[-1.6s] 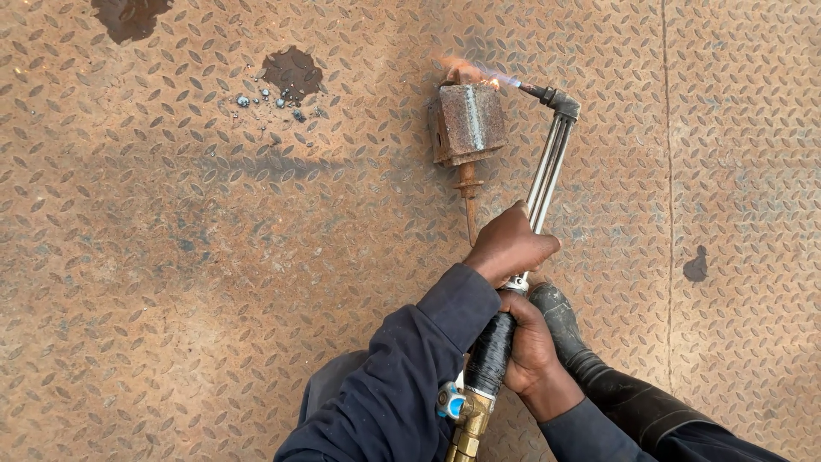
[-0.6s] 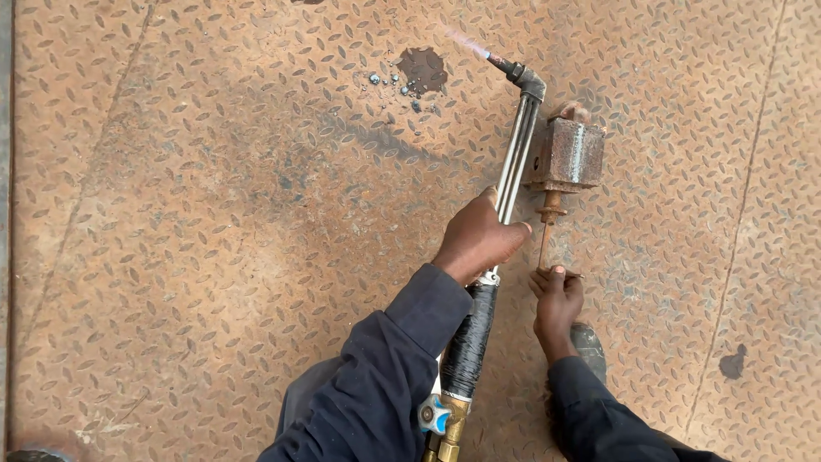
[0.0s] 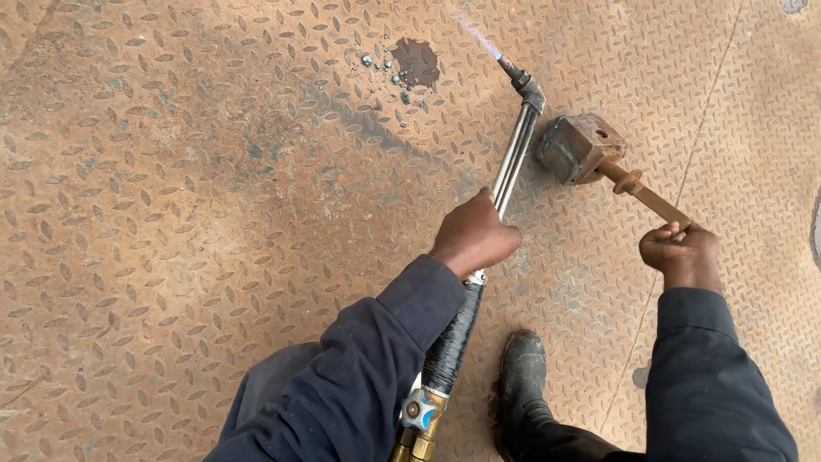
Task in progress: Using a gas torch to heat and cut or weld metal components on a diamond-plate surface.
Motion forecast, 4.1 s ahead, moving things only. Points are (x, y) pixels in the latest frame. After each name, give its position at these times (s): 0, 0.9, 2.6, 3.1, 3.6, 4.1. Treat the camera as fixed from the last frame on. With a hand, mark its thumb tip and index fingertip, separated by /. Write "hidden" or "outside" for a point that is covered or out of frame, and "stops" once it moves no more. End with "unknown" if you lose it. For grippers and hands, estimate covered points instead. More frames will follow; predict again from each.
gas cutting torch: (485, 250) (498, 250) (480, 245) (478, 243) (476, 241) (513, 244)
rusty metal twist-lock block with handle: (594, 157) (591, 149) (541, 194) (534, 198) (529, 200) (607, 207)
left hand: (505, 234)/(490, 208) (520, 235)/(493, 198) (502, 223)/(483, 202) (520, 212)/(487, 200) (499, 232)/(473, 206) (554, 220)/(536, 195)
right hand: (698, 228)/(687, 219) (681, 220)/(654, 221) (581, 269)/(582, 269) unknown

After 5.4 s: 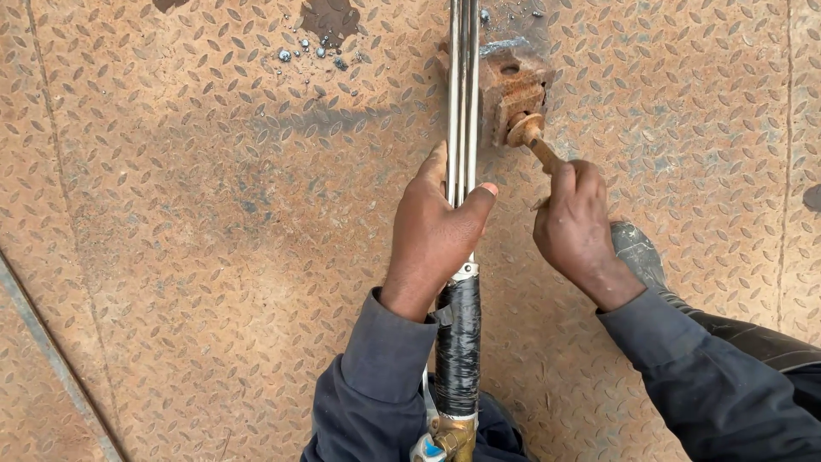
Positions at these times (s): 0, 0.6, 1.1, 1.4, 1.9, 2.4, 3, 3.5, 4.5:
gas cutting torch: (462, 218) (456, 222) (431, 229) (422, 229) (407, 235) (407, 229) (402, 228) (400, 227) (375, 227)
rusty metal twist-lock block with handle: (513, 103) (509, 124) (451, 167) (437, 182) (431, 179) (447, 164) (432, 206) (445, 196) (553, 100)
left hand: (491, 187)/(459, 147) (481, 189)/(464, 160) (447, 182)/(418, 135) (428, 173)/(398, 135) (413, 178)/(383, 147) (414, 169)/(384, 133) (407, 172)/(378, 142) (402, 170)/(375, 141) (375, 180)/(343, 154)
right hand: (556, 203)/(555, 172) (541, 187)/(533, 196) (472, 259)/(482, 260) (461, 288)/(465, 286) (444, 280)/(462, 276) (540, 221)/(541, 198) (427, 337)/(438, 330) (471, 315)/(488, 323) (625, 157)/(622, 168)

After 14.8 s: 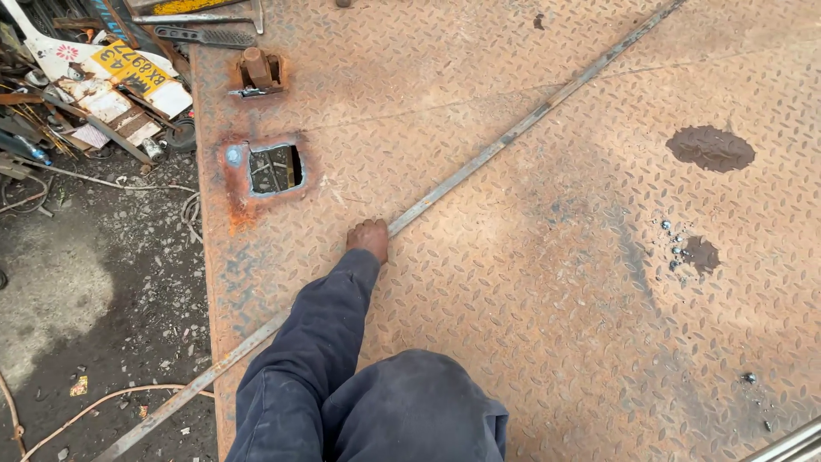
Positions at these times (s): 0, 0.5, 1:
long flat metal bar: (408, 217) (447, 202) (495, 196)
left hand: (378, 242)/(377, 231) (389, 257)/(384, 245) (338, 332)/(332, 328)

